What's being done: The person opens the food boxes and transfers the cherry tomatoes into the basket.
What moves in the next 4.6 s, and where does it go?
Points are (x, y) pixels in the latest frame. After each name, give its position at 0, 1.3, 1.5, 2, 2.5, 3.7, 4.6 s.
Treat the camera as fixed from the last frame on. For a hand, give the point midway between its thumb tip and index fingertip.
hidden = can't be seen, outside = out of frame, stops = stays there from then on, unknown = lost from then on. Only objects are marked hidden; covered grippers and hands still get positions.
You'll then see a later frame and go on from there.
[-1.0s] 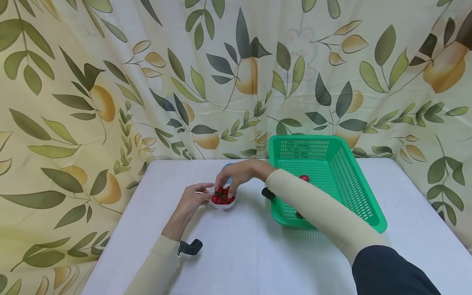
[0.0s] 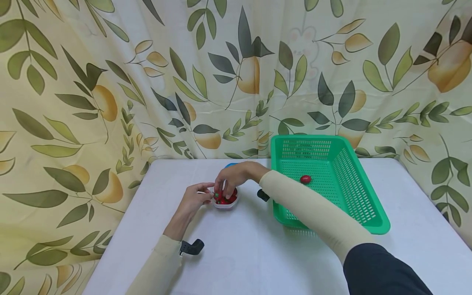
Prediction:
red cherry tomato: (221, 193) (222, 193) (224, 192) (230, 187) (241, 182) (270, 174) (291, 171)
right hand: (229, 195) (230, 194) (232, 193) (238, 187) (249, 184) (278, 176) (300, 173)

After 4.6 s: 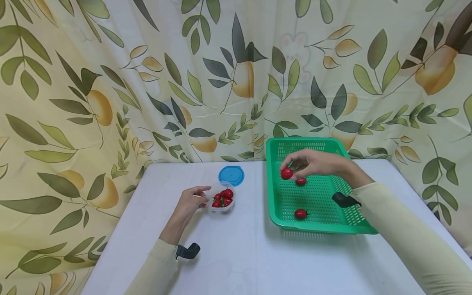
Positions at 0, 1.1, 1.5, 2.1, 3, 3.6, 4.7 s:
red cherry tomato: (286, 173) (297, 186) (291, 218) stops
right hand: (295, 175) (309, 170) (303, 172) (281, 176) (250, 182) (236, 189) (225, 197)

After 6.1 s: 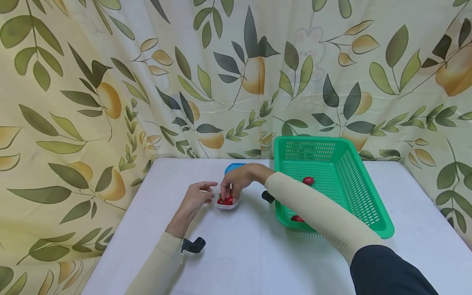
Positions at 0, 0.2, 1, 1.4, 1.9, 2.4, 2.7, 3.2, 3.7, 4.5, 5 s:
red cherry tomato: (229, 196) (230, 196) (230, 192) (235, 190) (247, 188) (258, 187) (265, 186) (276, 184) (286, 183) (300, 179) (301, 184)
right hand: (237, 200) (238, 200) (238, 194) (243, 191) (254, 190) (265, 189) (272, 187) (283, 186) (293, 184) (309, 181) (312, 174)

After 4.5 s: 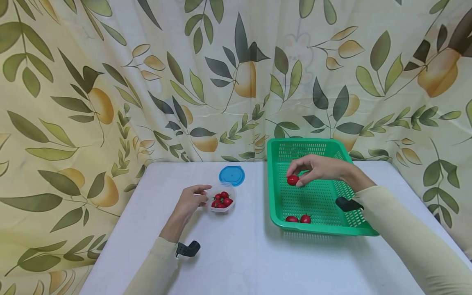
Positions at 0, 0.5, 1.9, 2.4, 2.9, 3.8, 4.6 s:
red cherry tomato: (293, 179) (294, 185) (298, 201) stops
right hand: (301, 181) (305, 175) (271, 177) (260, 179) (249, 182) (233, 192) (229, 202)

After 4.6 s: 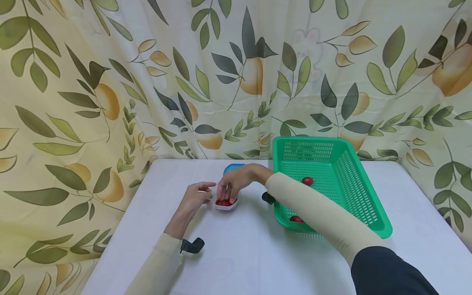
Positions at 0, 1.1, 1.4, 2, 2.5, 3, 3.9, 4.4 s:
small red cherry tomato: hidden (225, 201) (226, 200) (227, 196) (231, 191) (237, 188) (257, 182) (273, 182)
right hand: (233, 200) (232, 204) (233, 202) (233, 196) (237, 193) (242, 189) (263, 184) (279, 183)

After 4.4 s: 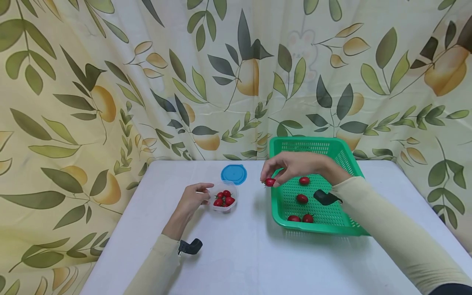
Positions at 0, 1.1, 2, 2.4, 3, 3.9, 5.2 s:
small red cherry tomato: (270, 182) (299, 178) (286, 195) (286, 195) (286, 195) hidden hidden
right hand: (276, 183) (306, 178) (300, 170) (287, 173) (269, 178) (240, 187) (227, 202)

